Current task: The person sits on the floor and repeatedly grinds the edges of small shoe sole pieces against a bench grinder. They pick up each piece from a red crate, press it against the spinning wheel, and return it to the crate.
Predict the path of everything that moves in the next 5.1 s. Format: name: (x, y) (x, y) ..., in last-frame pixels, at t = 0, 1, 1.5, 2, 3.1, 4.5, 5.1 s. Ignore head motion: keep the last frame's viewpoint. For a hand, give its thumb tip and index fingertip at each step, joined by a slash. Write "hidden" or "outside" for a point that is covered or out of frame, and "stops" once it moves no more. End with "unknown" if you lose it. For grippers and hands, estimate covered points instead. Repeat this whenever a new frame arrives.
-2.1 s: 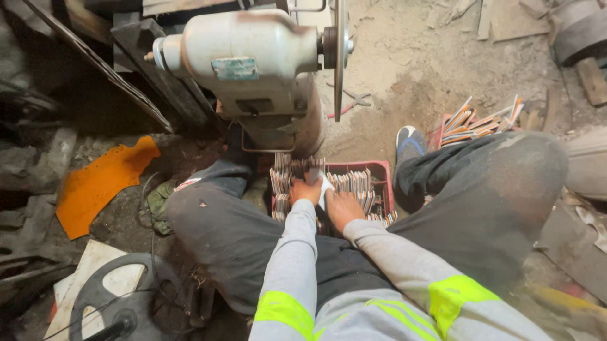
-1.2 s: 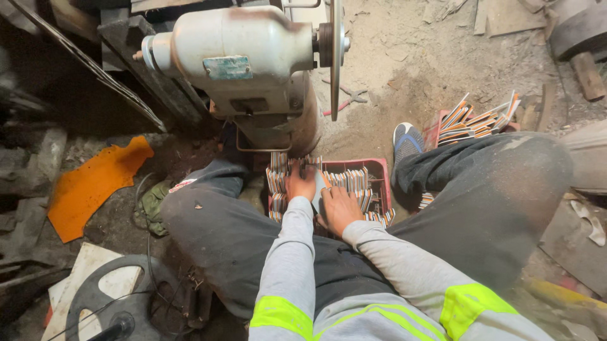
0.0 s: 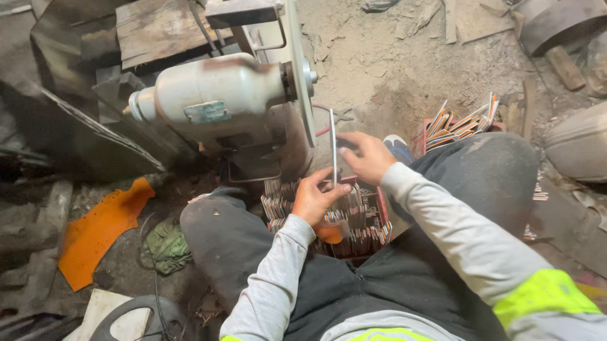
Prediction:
white curved sole piece: (334, 149) (329, 153) (319, 134) (330, 160) (336, 157) (341, 173) (321, 134)
left hand: (349, 189)/(341, 169) (333, 189)/(320, 165) (329, 166)/(325, 149) (338, 201)/(326, 177) (336, 199)/(325, 176) (346, 197)/(324, 173) (331, 161)/(333, 159)
right hand: (342, 150)/(338, 133) (344, 155)/(329, 148) (330, 138)/(315, 113) (344, 164)/(333, 157) (348, 161)/(334, 152) (358, 166)/(355, 156) (335, 144)/(321, 119)

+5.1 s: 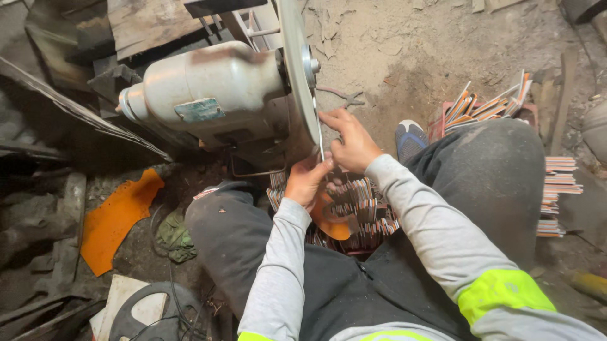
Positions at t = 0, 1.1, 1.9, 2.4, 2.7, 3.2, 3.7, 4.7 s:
white curved sole piece: (320, 131) (318, 132) (318, 129) (333, 159) (333, 148) (314, 125) (332, 158) (325, 125)
left hand: (330, 162)/(334, 157) (331, 165)/(336, 160) (329, 164)/(334, 162) (322, 189)/(306, 165) (331, 183)/(313, 161) (331, 157)/(328, 153) (325, 193)/(307, 169) (339, 164)/(337, 149)
right hand: (335, 142)/(319, 113) (332, 140)/(318, 116) (331, 136)/(318, 114) (368, 142)/(343, 141) (359, 133)/(344, 126) (338, 131)/(313, 107) (368, 136)/(346, 135) (336, 132)/(325, 113)

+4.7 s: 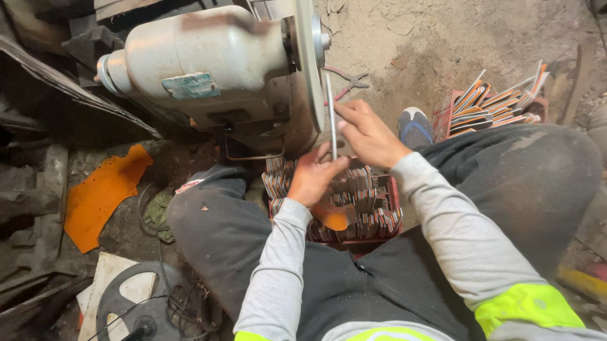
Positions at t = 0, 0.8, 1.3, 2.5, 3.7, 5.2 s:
white curved sole piece: (332, 117) (354, 171) (338, 181) (362, 189) stops
orange curved sole piece: hidden (315, 195) (317, 193) (349, 157) (326, 136) (323, 122)
left hand: (345, 160)/(342, 143) (344, 207)/(334, 185) (324, 214)/(328, 201) (342, 184)/(330, 156) (342, 179)/(333, 158) (341, 166)/(334, 150)
right hand: (344, 125)/(333, 103) (358, 161)/(353, 153) (349, 180)/(352, 170) (359, 139)/(361, 138) (349, 137)/(329, 119) (341, 131)/(326, 105)

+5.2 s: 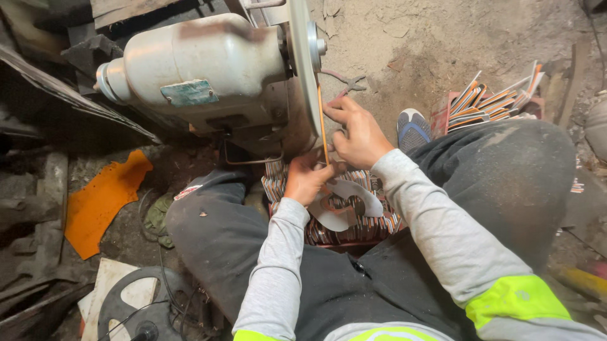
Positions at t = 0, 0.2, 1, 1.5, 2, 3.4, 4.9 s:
orange curved sole piece: (322, 126) (338, 147) (321, 109) (335, 155) (324, 110) (323, 110) (339, 151)
left hand: (341, 168)/(334, 153) (343, 180)/(332, 155) (331, 144)/(336, 148) (342, 190)/(332, 168) (334, 148)/(337, 146) (331, 146)/(331, 150) (359, 188)/(333, 152)
right hand: (340, 134)/(325, 108) (345, 147)/(338, 133) (337, 119)/(325, 94) (351, 152)/(336, 140) (340, 121)/(326, 95) (339, 126)/(327, 97) (349, 118)/(348, 121)

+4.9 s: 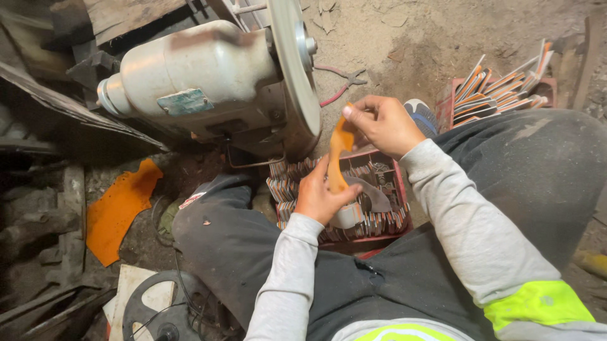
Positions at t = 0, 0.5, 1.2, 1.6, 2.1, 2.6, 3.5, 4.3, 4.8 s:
orange curved sole piece: (338, 150) (317, 114) (330, 127) (319, 121) (327, 131) (320, 126) (317, 112) (335, 203) (336, 277)
left hand: (361, 187)/(333, 151) (333, 148)/(333, 135) (349, 164)/(346, 144) (334, 159)/(339, 149) (346, 168)/(342, 150) (334, 165)/(338, 159) (331, 151)/(335, 141) (349, 250)/(303, 207) (355, 320)/(303, 280)
right hand: (345, 116)/(346, 118) (344, 122)/(318, 96) (344, 129)/(332, 115) (336, 132)/(322, 116) (338, 133)/(328, 120) (337, 136)/(321, 120) (332, 121)/(318, 105) (361, 225)/(346, 215) (364, 285)/(346, 266)

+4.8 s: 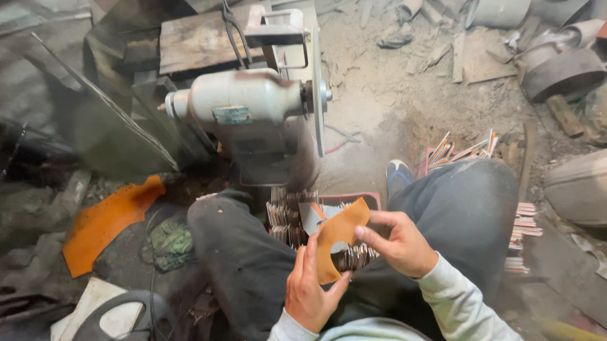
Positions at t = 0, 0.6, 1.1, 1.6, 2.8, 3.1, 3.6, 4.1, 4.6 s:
orange curved sole piece: (338, 232) (345, 172) (334, 151) (353, 180) (334, 173) (344, 169) (330, 152) (342, 161) (331, 149)
left hand: (348, 275)/(314, 230) (356, 201)/(355, 188) (343, 178)/(345, 174) (356, 217)/(356, 194) (345, 208)/(339, 194) (343, 203)/(335, 186) (337, 182)/(338, 177) (346, 196)/(337, 182) (336, 181)/(338, 180)
right hand: (358, 233)/(346, 226) (353, 171)/(346, 160) (342, 161)/(332, 148) (358, 180)/(347, 171) (348, 178)/(335, 165) (358, 170)/(348, 162) (340, 163)/(331, 139) (355, 164)/(343, 151) (340, 164)/(331, 138)

